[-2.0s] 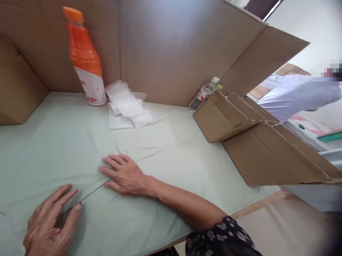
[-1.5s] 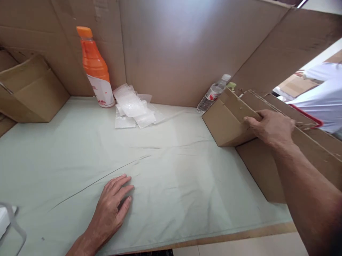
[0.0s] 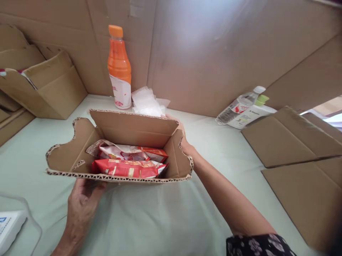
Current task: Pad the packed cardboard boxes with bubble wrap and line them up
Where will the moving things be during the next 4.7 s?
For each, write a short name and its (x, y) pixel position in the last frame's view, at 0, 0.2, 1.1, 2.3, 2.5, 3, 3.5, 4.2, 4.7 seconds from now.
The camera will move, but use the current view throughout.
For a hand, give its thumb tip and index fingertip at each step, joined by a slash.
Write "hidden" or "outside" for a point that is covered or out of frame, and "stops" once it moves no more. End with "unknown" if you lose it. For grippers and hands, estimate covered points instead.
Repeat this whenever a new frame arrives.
cardboard box with red and white snack packets: (126, 151) (128, 153) (125, 151) (136, 131) stops
wide bubble wrap sheet: (147, 103) (149, 104) (195, 135) (198, 184) (198, 184) (198, 184) (194, 184) (149, 239) (140, 231)
left hand: (106, 179)/(99, 171) (103, 179)/(96, 173) (105, 179)/(98, 167) (37, 211)/(61, 201) (79, 188)/(71, 172) (115, 171)/(102, 151) (157, 224)/(166, 207) (131, 216)/(132, 207) (107, 237)/(112, 210)
right hand: (161, 121)/(158, 118) (159, 113)/(155, 112) (201, 147)/(203, 148) (222, 198)/(223, 188) (179, 190)/(180, 174) (178, 158)/(176, 147) (190, 204)/(184, 203) (191, 248)/(176, 232) (176, 246)/(163, 231)

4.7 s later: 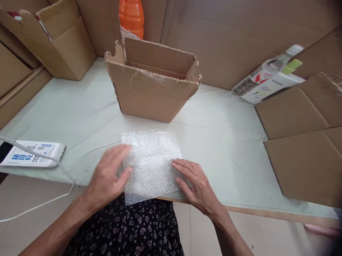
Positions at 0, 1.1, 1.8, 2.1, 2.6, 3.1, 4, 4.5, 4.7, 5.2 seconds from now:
wide bubble wrap sheet: (151, 165) (153, 150) (161, 147) (140, 154) (139, 158) (139, 152) (135, 163) (175, 138) (225, 107) (154, 77)
left hand: (127, 163)/(131, 146) (130, 151)/(128, 142) (135, 148)/(131, 119) (132, 184)/(137, 162) (131, 172)/(136, 165) (134, 163)/(136, 151) (124, 163)/(127, 142) (136, 89)/(145, 58) (129, 94)/(138, 91) (130, 103)/(138, 99)
right hand: (178, 178)/(169, 168) (175, 145)/(178, 134) (178, 170)/(167, 166) (141, 186)/(135, 182) (152, 166)/(146, 161) (149, 173)/(141, 165) (143, 163)/(142, 156) (186, 143)/(182, 140) (225, 118)/(227, 111) (168, 74)/(168, 77)

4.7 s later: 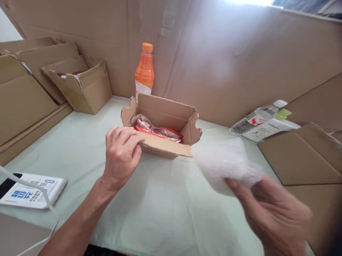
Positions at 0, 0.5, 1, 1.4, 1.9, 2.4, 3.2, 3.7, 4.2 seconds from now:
cardboard box with red and white snack packets: (160, 129) (156, 129) (153, 128) (158, 128) (145, 134) (52, 121) (68, 118) stops
wide bubble wrap sheet: (224, 165) (158, 120) (161, 121) (161, 121) (161, 121) (161, 121) hidden hidden hidden
left hand: (136, 139)/(145, 138) (136, 146)/(144, 145) (127, 145)/(117, 123) (136, 140)/(130, 123) (118, 164)/(109, 143) (67, 162)/(31, 148) (120, 196)/(114, 175) (140, 204)/(148, 195) (139, 200)/(142, 182)
right hand: (226, 175)/(227, 166) (170, 119)/(170, 121) (185, 119)/(182, 116) (178, 146)/(180, 139) (166, 146)/(168, 140) (80, 146)/(87, 130) (107, 164)/(107, 153) unknown

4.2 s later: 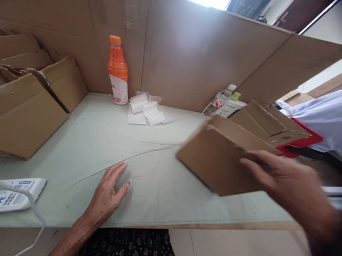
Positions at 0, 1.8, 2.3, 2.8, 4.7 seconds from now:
cardboard box with white carton inside: hidden (140, 123) (133, 122) (139, 121) (142, 112)
long bubble wrap strip: (154, 114) hidden (181, 164) (185, 167) (173, 172)
left hand: (125, 180)/(127, 166) (121, 145)/(115, 146) (119, 147)/(113, 145) unknown

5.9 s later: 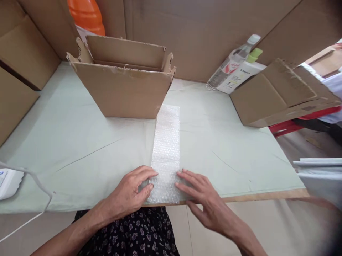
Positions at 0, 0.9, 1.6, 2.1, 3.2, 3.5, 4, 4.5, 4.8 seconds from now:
long bubble wrap strip: (166, 153) (167, 140) (167, 139) (167, 147) (157, 170) (155, 164) (176, 120) (85, 53) (101, 83)
left hand: (151, 184)/(161, 178) (156, 164)/(158, 146) (154, 159)/(159, 148) (153, 158)/(156, 148) (157, 167)/(147, 145) (153, 161)/(144, 140) (94, 80)/(93, 59) (92, 99)/(100, 94) (88, 99)/(95, 92)
right hand: (189, 191)/(173, 181) (174, 172)/(168, 167) (173, 166)/(168, 161) (170, 171)/(167, 163) (165, 174)/(169, 154) (163, 171)/(161, 164) (187, 127)/(189, 114) (95, 38)/(103, 55) (103, 76)/(99, 86)

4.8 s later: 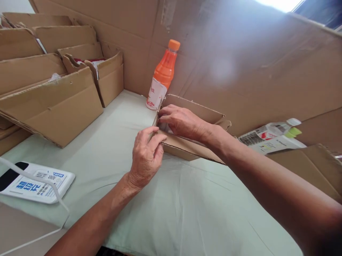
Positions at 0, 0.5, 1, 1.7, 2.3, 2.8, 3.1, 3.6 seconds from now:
cardboard box with white carton inside: (187, 135) (190, 132) (216, 152) (143, 114) (128, 95) (126, 84) (123, 85) (123, 85)
long bubble wrap strip: (164, 127) (166, 115) (166, 115) (166, 115) hidden hidden hidden hidden
left hand: (157, 141)/(166, 138) (153, 141)/(152, 122) (175, 160)/(176, 138) (130, 159)/(125, 143) (128, 163)/(123, 147) (129, 165)/(131, 151) (130, 164)/(131, 155) (135, 169)/(137, 159)
right hand: (166, 121)/(159, 125) (255, 157)/(269, 146) (221, 174)/(228, 162) (131, 152)/(152, 129) (115, 124)/(136, 110) (125, 113)/(129, 106) (149, 130)/(151, 125) (212, 178)/(212, 170)

